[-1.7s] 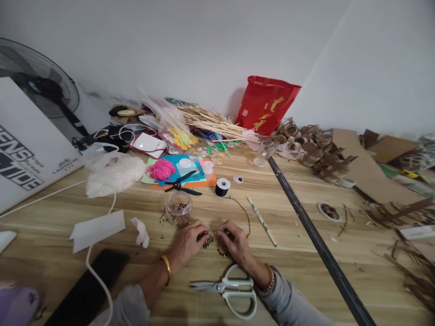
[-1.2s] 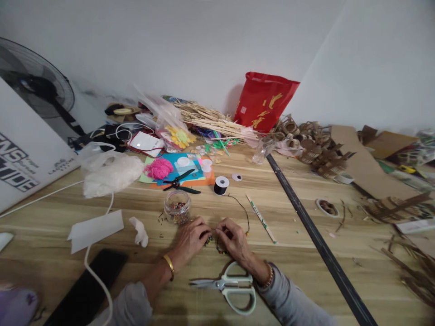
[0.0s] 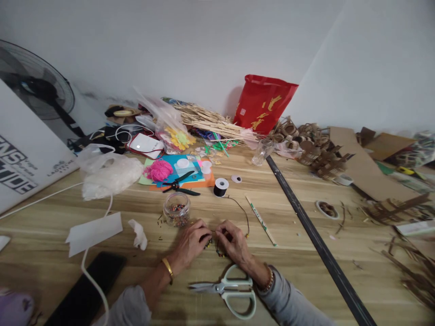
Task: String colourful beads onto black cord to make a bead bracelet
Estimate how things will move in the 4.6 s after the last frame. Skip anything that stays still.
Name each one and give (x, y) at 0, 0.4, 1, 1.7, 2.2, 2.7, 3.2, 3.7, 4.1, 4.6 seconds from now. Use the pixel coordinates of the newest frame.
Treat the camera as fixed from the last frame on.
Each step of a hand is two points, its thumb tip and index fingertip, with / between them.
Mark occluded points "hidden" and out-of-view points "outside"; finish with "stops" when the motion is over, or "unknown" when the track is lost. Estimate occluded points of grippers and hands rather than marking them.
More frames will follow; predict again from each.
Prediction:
right hand: (217, 231)/(217, 236) (218, 232)/(218, 236) (217, 232)/(217, 237) (219, 230)/(219, 235) (217, 233)/(217, 240) (217, 236)/(217, 241) (216, 236)/(216, 241) (215, 236)/(215, 242) (215, 237)/(215, 243) (212, 242)/(215, 242)

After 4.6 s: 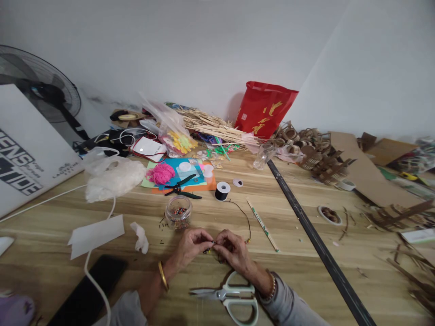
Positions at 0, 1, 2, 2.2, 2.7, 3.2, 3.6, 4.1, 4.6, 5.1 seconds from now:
right hand: (214, 246)/(217, 247) (214, 246)/(215, 248) (220, 237)/(220, 243) (219, 237)/(220, 243) (217, 240)/(218, 245) (217, 240)/(218, 246) (217, 240)/(218, 246) (217, 241)/(217, 247) stops

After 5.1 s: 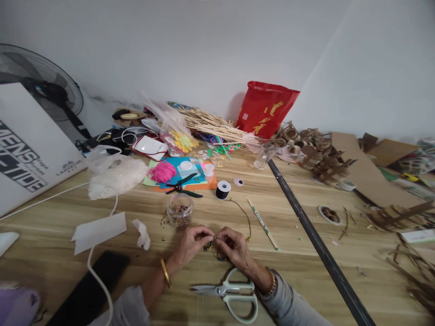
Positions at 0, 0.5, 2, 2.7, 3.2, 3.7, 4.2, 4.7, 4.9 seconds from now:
left hand: (213, 238)/(214, 241) (213, 238)/(213, 242) (208, 238)/(211, 241) (207, 249)/(207, 251) (207, 244)/(208, 248) (208, 245)/(209, 249) (208, 238)/(209, 241) stops
right hand: (216, 241)/(216, 243) (216, 243)/(217, 245) (219, 235)/(220, 239) (217, 237)/(216, 237) (219, 236)/(218, 241) (219, 236)/(218, 241) (220, 233)/(221, 237) (218, 238)/(220, 242) (217, 239)/(219, 243)

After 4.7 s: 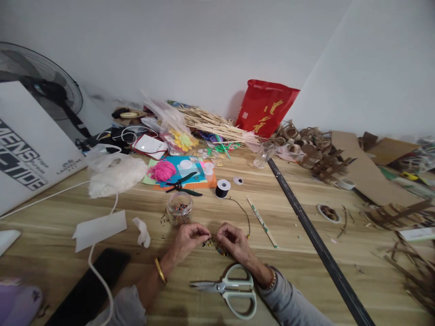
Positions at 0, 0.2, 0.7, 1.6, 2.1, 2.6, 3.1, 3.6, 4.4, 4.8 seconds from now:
right hand: (217, 236)/(219, 240) (216, 236)/(219, 241) (215, 237)/(218, 242) (215, 238)/(217, 242) (215, 238)/(217, 242) (215, 237)/(217, 242) (215, 238)/(217, 242) (215, 238)/(217, 243) (212, 244)/(216, 241) (214, 245)/(214, 243)

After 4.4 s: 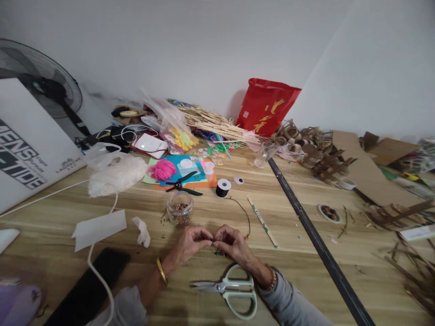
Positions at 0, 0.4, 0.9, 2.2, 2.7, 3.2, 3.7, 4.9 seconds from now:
right hand: (212, 244)/(216, 241) (214, 245)/(214, 243) (213, 246)/(216, 244) (213, 240)/(215, 243) (217, 236)/(217, 235) (218, 233)/(220, 235) (217, 234)/(218, 239) (214, 243)/(215, 242)

